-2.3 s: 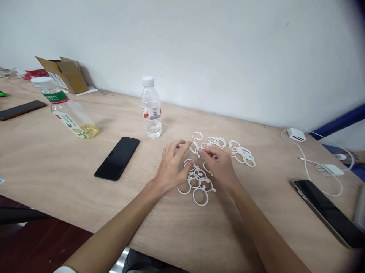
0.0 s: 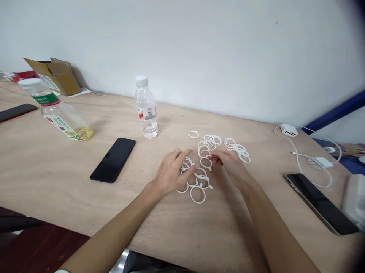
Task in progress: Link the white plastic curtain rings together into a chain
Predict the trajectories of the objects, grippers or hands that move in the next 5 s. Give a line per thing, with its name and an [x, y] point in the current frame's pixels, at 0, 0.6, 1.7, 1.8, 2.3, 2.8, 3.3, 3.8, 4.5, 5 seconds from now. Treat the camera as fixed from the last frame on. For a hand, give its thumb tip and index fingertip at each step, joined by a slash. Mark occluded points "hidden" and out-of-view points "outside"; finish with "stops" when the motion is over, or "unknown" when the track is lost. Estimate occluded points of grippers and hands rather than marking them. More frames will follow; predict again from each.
white plastic curtain ring: [204, 152] [203, 170] [197, 168] [197, 167] hidden hidden hidden hidden hidden hidden
white plastic curtain ring: [203, 146] [203, 146] [203, 146] [203, 146] [203, 146] [205, 144] [208, 147] [198, 163] [191, 162] hidden
left hand: [197, 166]/[194, 151] [208, 183]/[206, 164] [203, 171]/[200, 172] [202, 171]/[200, 172] [199, 173]/[195, 162] [198, 175]/[198, 157] [196, 167]/[197, 150] [199, 169]/[199, 158] [197, 168]/[197, 160] [196, 172]/[200, 153]
right hand: [209, 150]/[208, 159] [212, 165]/[213, 176] [208, 164]/[203, 166] [208, 165]/[204, 167] [205, 153]/[199, 149] [203, 149]/[199, 149] [217, 144]/[215, 144] [210, 160]/[203, 159] [210, 153]/[205, 153] [209, 144]/[207, 147]

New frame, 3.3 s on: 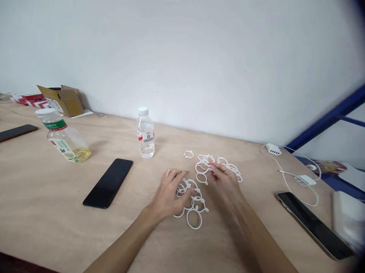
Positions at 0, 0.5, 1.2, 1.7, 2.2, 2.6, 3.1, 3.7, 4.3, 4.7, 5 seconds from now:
white plastic curtain ring: [202, 168] [192, 183] [187, 183] hidden hidden hidden hidden hidden hidden hidden hidden
white plastic curtain ring: [206, 164] [206, 164] [206, 164] [206, 163] [193, 181] [195, 185] [192, 185] hidden hidden hidden hidden
white plastic curtain ring: hidden hidden hidden hidden [241, 177] [241, 177] [241, 177] [240, 175] [239, 174] [229, 172] [200, 183]
left hand: [191, 188]/[192, 171] [194, 190]/[193, 178] [192, 188]/[191, 180] [192, 193]/[194, 173] [195, 189]/[193, 172] [199, 190]/[199, 183] [197, 190]/[195, 187] [188, 196]/[195, 180] [190, 191]/[193, 180] [191, 190]/[194, 181] [195, 193]/[192, 174]
right hand: [209, 165]/[208, 164] [204, 181]/[197, 179] [203, 173]/[200, 173] [203, 164]/[201, 167] [199, 182]/[195, 189] [205, 179]/[199, 182] [202, 178]/[197, 183] [222, 174]/[220, 175] [232, 171]/[235, 167] [231, 169]/[235, 167] [205, 178]/[206, 175]

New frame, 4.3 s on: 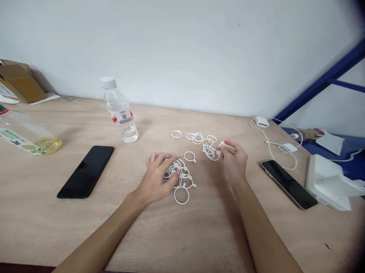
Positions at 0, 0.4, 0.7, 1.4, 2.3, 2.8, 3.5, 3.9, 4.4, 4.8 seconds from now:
white plastic curtain ring: [226, 148] [215, 147] [182, 162] [178, 166] [176, 167] hidden hidden hidden hidden hidden
white plastic curtain ring: hidden hidden hidden [211, 150] [211, 150] [211, 150] [209, 151] [208, 151] [223, 149] [216, 152]
white plastic curtain ring: hidden hidden hidden [217, 155] [217, 155] [216, 155] [215, 154] [215, 153] [233, 149] [220, 155]
left hand: [177, 171]/[180, 160] [177, 170]/[180, 160] [181, 172]/[177, 154] [177, 170]/[179, 170] [178, 170]/[183, 168] [175, 173]/[180, 160] stops
right hand: [220, 146]/[224, 142] [218, 144]/[223, 142] [190, 156]/[192, 153] [184, 160]/[178, 162] [185, 158]/[183, 169] [220, 153]/[221, 149] [213, 157]/[207, 156] [213, 152]/[212, 142] [231, 153]/[231, 145] [221, 160]/[214, 155]

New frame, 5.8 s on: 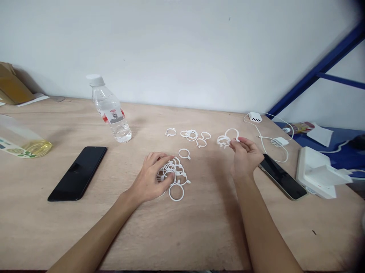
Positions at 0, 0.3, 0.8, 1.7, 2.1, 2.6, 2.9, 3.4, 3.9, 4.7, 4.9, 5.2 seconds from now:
white plastic curtain ring: [223, 141] [222, 146] [215, 144] [216, 145] [217, 138] [218, 142] [216, 142] [215, 136] [213, 139] [218, 144] [218, 143] [210, 135]
white plastic curtain ring: [232, 135] [226, 146] [223, 140] [230, 145] [238, 141] [238, 142] [237, 142] [239, 142] [241, 143] [242, 143] [243, 145] [239, 143]
left hand: [172, 172]/[175, 158] [172, 172]/[176, 159] [172, 172]/[176, 159] [215, 149]/[215, 149] [225, 141]/[216, 141] [228, 146]/[219, 142] [219, 147]/[219, 145] [221, 139]/[215, 138] [225, 141]/[215, 140] [228, 148]/[225, 147] [223, 144]/[222, 144] [219, 138]/[216, 137]
right hand: [230, 141]/[237, 139] [223, 145]/[228, 143] [226, 143]/[230, 141] [229, 146]/[230, 143] [234, 144]/[235, 142] [233, 144]/[234, 142] [232, 144]/[234, 142] [235, 145]/[237, 142] [238, 146]/[240, 143] [237, 144]/[239, 143] [237, 143]/[238, 143] [236, 143]/[235, 142]

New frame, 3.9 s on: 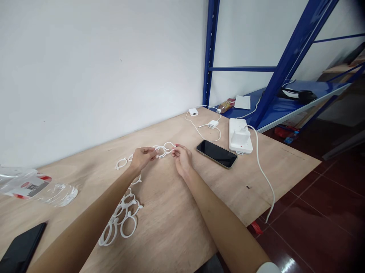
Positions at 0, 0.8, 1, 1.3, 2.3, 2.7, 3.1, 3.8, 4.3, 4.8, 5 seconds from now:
white plastic curtain ring: [159, 151] [166, 152] [166, 152] [156, 148] [155, 152] [166, 153] [157, 153] [164, 156] stops
white plastic curtain ring: [169, 147] [169, 148] [170, 149] [165, 149] [164, 150] [167, 150] [170, 149] [153, 160] [110, 198] stops
white plastic curtain ring: [164, 155] [162, 155] [161, 155] [160, 155] [169, 157] [167, 155] [160, 163] stops
left hand: [161, 151]/[158, 152] [169, 154]/[167, 155] [162, 153]/[162, 153] [156, 151]/[155, 150] [158, 159]/[152, 153] [164, 153]/[163, 164] [157, 153]/[155, 163] [100, 190]/[102, 183] [116, 204]/[116, 188] [112, 201]/[117, 196] [114, 202]/[117, 193]
right hand: [174, 148]/[176, 145] [173, 148]/[175, 145] [171, 147]/[174, 146] [170, 147]/[171, 147] [167, 148]/[169, 148] [170, 148]/[172, 147] [174, 146]/[176, 147] [156, 156]/[159, 156] [110, 192]/[112, 190] [112, 194]/[115, 193] [114, 191]/[117, 190]

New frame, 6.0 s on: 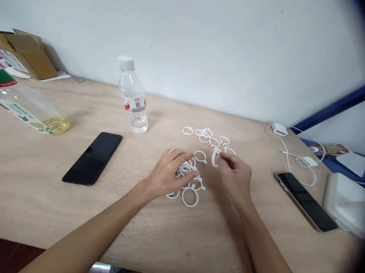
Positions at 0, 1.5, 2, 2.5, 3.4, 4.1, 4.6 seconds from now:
white plastic curtain ring: [230, 152] [230, 152] [230, 152] [230, 152] [227, 152] [189, 162] [188, 163]
white plastic curtain ring: [215, 158] [190, 162] [190, 161] [189, 161] hidden hidden hidden
left hand: [197, 172]/[196, 157] [198, 168]/[195, 162] [195, 165]/[194, 164] [193, 165]/[192, 163] [189, 171]/[193, 153] [197, 169]/[198, 151] [194, 169]/[198, 155]
right hand: [219, 156]/[217, 153] [202, 162]/[199, 161] [205, 161]/[199, 163] [202, 160]/[199, 168] [220, 156]/[221, 153] [191, 170]/[186, 169] [200, 161]/[196, 155]

